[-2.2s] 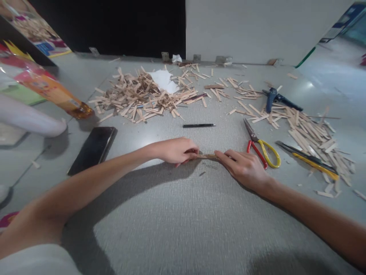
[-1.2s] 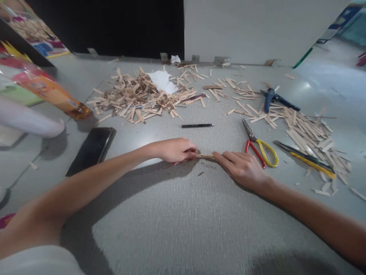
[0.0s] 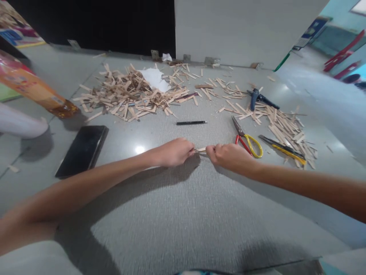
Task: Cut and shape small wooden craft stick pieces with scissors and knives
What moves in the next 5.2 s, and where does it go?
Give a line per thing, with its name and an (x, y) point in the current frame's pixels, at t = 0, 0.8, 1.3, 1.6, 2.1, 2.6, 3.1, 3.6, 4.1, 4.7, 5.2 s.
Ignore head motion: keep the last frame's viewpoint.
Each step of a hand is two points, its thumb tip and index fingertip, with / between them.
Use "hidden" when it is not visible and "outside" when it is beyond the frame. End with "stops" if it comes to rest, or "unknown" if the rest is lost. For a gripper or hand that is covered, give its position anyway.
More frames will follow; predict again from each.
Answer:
wooden craft stick: (199, 150) (197, 151) (203, 123) (195, 132) (195, 132) (195, 132) (196, 132) (195, 132) (192, 129) (201, 134) (201, 137)
slim gold craft knife: (205, 152) (201, 152) (213, 131) (210, 146) (213, 139) (208, 146) (210, 145) (207, 148) (208, 142) (217, 143) (211, 148)
left hand: (192, 153)/(186, 162) (192, 154)/(187, 162) (202, 134)/(195, 126) (201, 138)/(197, 151) (194, 137)/(194, 150) (197, 138)/(190, 151) (197, 139)/(190, 151) (198, 140)/(190, 151) (197, 136)/(193, 147) (198, 142)/(195, 154) (197, 147)/(191, 157)
right hand: (216, 149)/(215, 155) (214, 148)/(210, 153) (213, 135)/(213, 141) (207, 152)/(202, 155) (216, 140)/(214, 149) (204, 153)/(211, 159) (201, 157)/(211, 159) (201, 154)/(211, 160) (206, 150)/(209, 150) (217, 145)/(228, 156) (204, 156)/(211, 161)

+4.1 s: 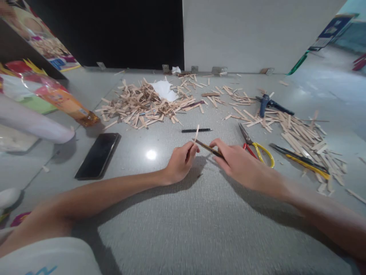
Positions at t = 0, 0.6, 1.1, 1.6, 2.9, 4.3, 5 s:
wooden craft stick: (196, 137) (205, 141) (205, 145) (207, 148) (204, 146) (198, 145) (195, 142)
slim gold craft knife: (212, 150) (221, 152) (215, 157) (216, 157) (208, 156) (221, 144) (210, 154)
left hand: (200, 144)/(197, 155) (202, 150)/(199, 162) (201, 155)/(195, 164) (201, 157)/(198, 165) (200, 157)/(196, 166) (212, 151)/(200, 146) (207, 148)/(195, 144)
right hand: (210, 158)/(213, 158) (220, 154)/(232, 166) (207, 165)/(215, 170) (208, 167)/(217, 171) (197, 166)/(204, 169) (221, 151)/(212, 154) (218, 167)/(207, 156)

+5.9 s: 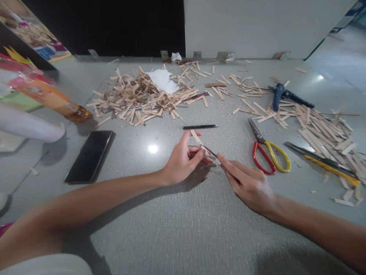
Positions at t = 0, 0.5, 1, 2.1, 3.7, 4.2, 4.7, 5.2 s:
wooden craft stick: (198, 141) (199, 143) (201, 147) (202, 148) (197, 143) (201, 141) (199, 142) (211, 133)
slim gold craft knife: (215, 156) (216, 156) (222, 163) (224, 163) (207, 155) (214, 152) (208, 156) (227, 141)
left hand: (210, 149)/(201, 140) (210, 151)/(202, 142) (207, 154)/(204, 143) (209, 156)/(206, 140) (204, 150)/(203, 130) (202, 155)/(206, 130) (201, 154)/(205, 131) (200, 142)/(206, 132)
right hand: (227, 169)/(219, 151) (230, 169)/(222, 153) (231, 173)/(213, 161) (233, 168)/(214, 159) (211, 158)/(211, 168) (210, 160)/(213, 172) (211, 157)/(211, 168) (229, 149)/(227, 162)

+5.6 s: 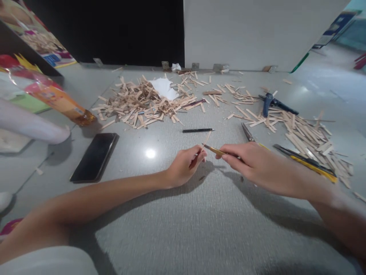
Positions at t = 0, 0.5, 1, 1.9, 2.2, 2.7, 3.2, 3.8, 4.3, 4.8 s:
wooden craft stick: (208, 141) (206, 143) (208, 146) (206, 145) (210, 144) (203, 143) (205, 144) (205, 143) (205, 143) (200, 134)
slim gold craft knife: (220, 153) (216, 155) (217, 156) (208, 156) (216, 151) (206, 156) (207, 155) (206, 155) (208, 154) (213, 153)
left hand: (207, 152)/(205, 159) (204, 155)/(201, 163) (202, 158)/(199, 165) (201, 160)/(199, 165) (206, 152)/(206, 159) (199, 149)/(197, 160) (201, 150)/(197, 161) (201, 151)/(196, 161) (205, 150)/(197, 160) (199, 142)/(198, 153)
right hand: (220, 156)/(226, 168) (209, 161)/(215, 170) (208, 166)/(219, 172) (200, 162)/(210, 169) (213, 156)/(220, 164) (196, 159)/(206, 169) (198, 160)/(209, 168) (195, 160)/(204, 167) (196, 160)/(206, 169) (212, 152)/(212, 163)

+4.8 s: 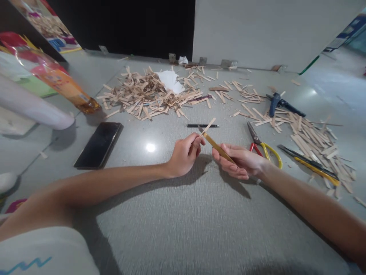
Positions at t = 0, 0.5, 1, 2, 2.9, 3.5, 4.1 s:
wooden craft stick: (206, 128) (203, 126) (209, 137) (212, 142) (211, 141) (211, 140) (210, 139)
slim gold craft knife: (218, 148) (226, 145) (218, 148) (212, 151) (211, 149) stops
left hand: (205, 136)/(202, 147) (204, 136)/(202, 148) (209, 143)/(201, 155) (204, 150)/(200, 160) (203, 150)/(199, 158) (198, 154)/(198, 157) (200, 149)/(199, 158)
right hand: (217, 146)/(217, 158) (220, 136)/(228, 157) (210, 155)/(221, 165) (207, 156)/(214, 164) (201, 153)/(209, 162) (200, 153)/(207, 161) (198, 156)/(207, 162)

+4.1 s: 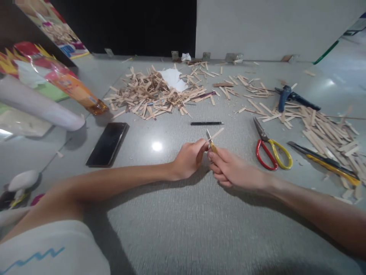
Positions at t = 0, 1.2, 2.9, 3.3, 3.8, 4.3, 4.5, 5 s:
wooden craft stick: (214, 137) (215, 134) (231, 131) (237, 141) (244, 148) (259, 159) (261, 174) (261, 182)
slim gold craft knife: (213, 147) (221, 145) (233, 154) stops
scissors with red and yellow handles: (269, 144) (269, 144) (267, 144) (266, 147) (276, 184) (271, 206) (278, 213) (275, 217)
left hand: (205, 147)/(203, 156) (214, 143)/(207, 153) (234, 131)/(227, 133) (244, 138)/(228, 140) (254, 150)/(219, 152) (260, 165)/(247, 192) (267, 180)/(249, 206) (262, 184)/(243, 209)
right hand: (202, 154)/(211, 160) (208, 151)/(221, 160) (255, 146)/(259, 150) (263, 156)/(271, 154) (324, 211)/(249, 197) (284, 243)/(228, 203) (290, 255)/(230, 208) (271, 246)/(229, 200)

